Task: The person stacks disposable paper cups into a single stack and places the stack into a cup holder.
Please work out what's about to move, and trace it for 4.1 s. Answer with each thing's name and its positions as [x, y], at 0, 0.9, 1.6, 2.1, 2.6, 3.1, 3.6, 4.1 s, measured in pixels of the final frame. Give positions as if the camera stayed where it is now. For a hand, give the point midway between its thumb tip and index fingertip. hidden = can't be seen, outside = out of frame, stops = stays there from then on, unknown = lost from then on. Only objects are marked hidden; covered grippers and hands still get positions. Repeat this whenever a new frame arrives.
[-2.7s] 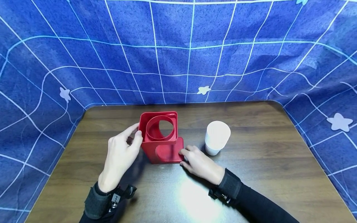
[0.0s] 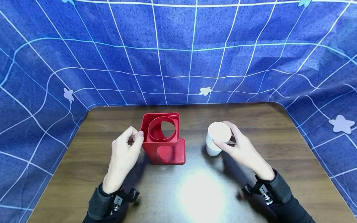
stack of white paper cups: [218, 138] [214, 133] [208, 110] [196, 97] [170, 101] [160, 114] [160, 119] [159, 120]
right hand: [216, 132] [211, 126] [204, 102] [193, 88] [165, 93] [155, 107] [155, 116] [155, 118]

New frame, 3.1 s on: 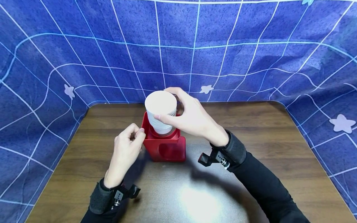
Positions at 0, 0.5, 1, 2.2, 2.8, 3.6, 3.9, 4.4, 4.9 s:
stack of white paper cups: [161, 111] [161, 116] [160, 118] [166, 132] [166, 133] [166, 133] [166, 133] [168, 134] [168, 134]
left hand: [137, 134] [137, 134] [137, 134] [138, 134] [138, 133] [138, 134] [138, 134] [143, 135] [148, 145]
right hand: [156, 105] [157, 113] [156, 116] [164, 125] [179, 141] [180, 154] [178, 156] [180, 158] [181, 158]

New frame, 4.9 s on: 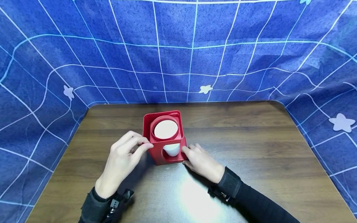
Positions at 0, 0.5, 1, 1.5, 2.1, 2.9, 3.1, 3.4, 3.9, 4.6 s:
red plastic cup holder: [165, 139] [164, 137] [164, 128] [163, 123] [163, 115] [162, 111] [162, 110] [162, 106] [162, 103] [161, 102]
stack of white paper cups: [167, 134] [167, 132] [167, 125] [166, 119] [166, 112] [165, 108] [165, 107] [165, 103] [165, 101] [164, 99]
left hand: [147, 145] [146, 141] [145, 129] [145, 122] [145, 111] [144, 110] [145, 110] [148, 110] [151, 111] unknown
right hand: [180, 158] [178, 157] [176, 150] [175, 144] [174, 137] [176, 135] [175, 135] [174, 133] [175, 130] unknown

